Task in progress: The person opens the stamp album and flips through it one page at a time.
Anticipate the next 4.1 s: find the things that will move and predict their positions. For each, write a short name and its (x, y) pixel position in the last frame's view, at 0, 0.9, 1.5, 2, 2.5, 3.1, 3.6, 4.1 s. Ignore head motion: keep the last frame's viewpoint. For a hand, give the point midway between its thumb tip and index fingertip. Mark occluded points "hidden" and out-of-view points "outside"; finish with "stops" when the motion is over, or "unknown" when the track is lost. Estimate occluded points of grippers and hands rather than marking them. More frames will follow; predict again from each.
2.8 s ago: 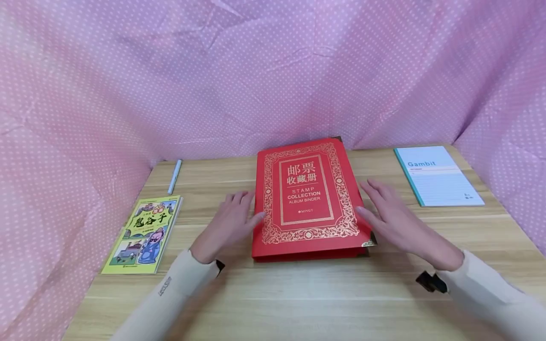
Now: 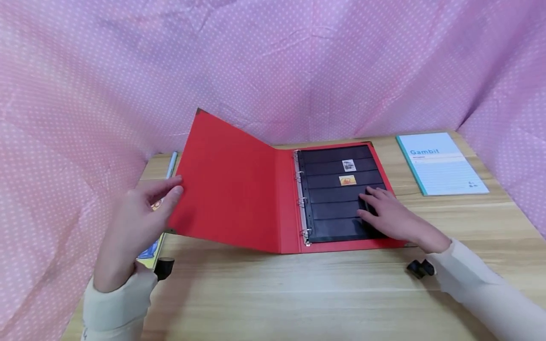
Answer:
left hand: (176, 185) (222, 225) stops
right hand: (359, 206) (376, 198) (382, 197) (383, 193) (373, 192) (383, 160) (364, 158) (311, 207)

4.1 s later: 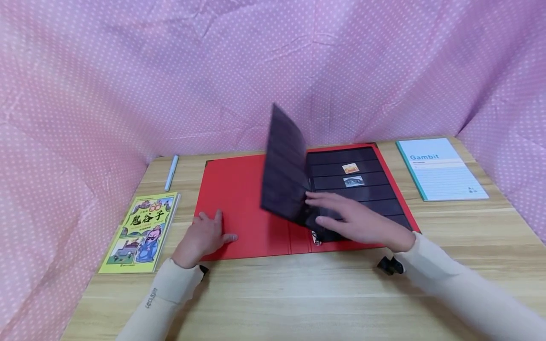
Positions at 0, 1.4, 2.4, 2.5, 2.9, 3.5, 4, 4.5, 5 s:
left hand: (222, 229) (259, 213) (237, 220) stops
right hand: (311, 211) (314, 207) (294, 214) (301, 208) (365, 209) (379, 201) (376, 200) (355, 207) (369, 181)

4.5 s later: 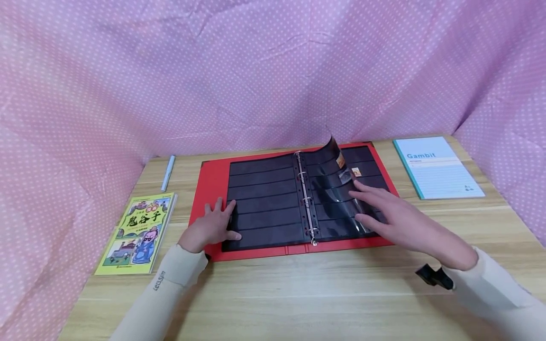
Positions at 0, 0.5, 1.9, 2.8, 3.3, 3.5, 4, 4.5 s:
right hand: (352, 207) (365, 181) (302, 217) (309, 208) (301, 208) (293, 210) (286, 215) (347, 206)

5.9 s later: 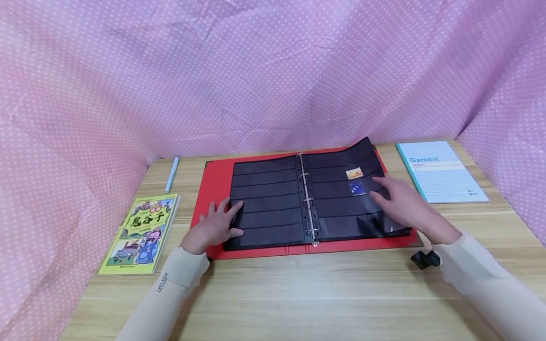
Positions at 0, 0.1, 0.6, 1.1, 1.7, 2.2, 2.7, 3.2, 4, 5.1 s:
right hand: (372, 186) (366, 187) (345, 185) (361, 165) (328, 178) (305, 228) (305, 219) (309, 212) (293, 214) (381, 203)

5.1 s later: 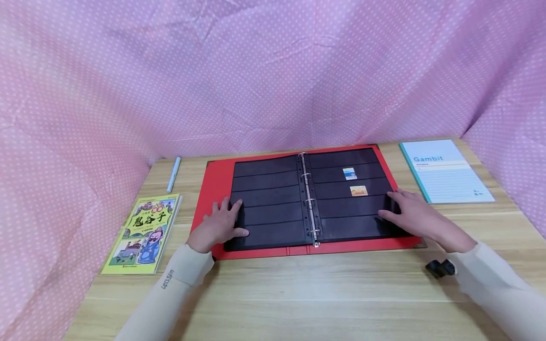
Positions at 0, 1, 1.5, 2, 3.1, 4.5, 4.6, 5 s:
left hand: (241, 219) (240, 219) (240, 219) (240, 219) (228, 200) (245, 213) (245, 213) (242, 218)
right hand: (383, 204) (381, 194) (361, 191) (364, 163) (304, 222) (299, 212) unknown

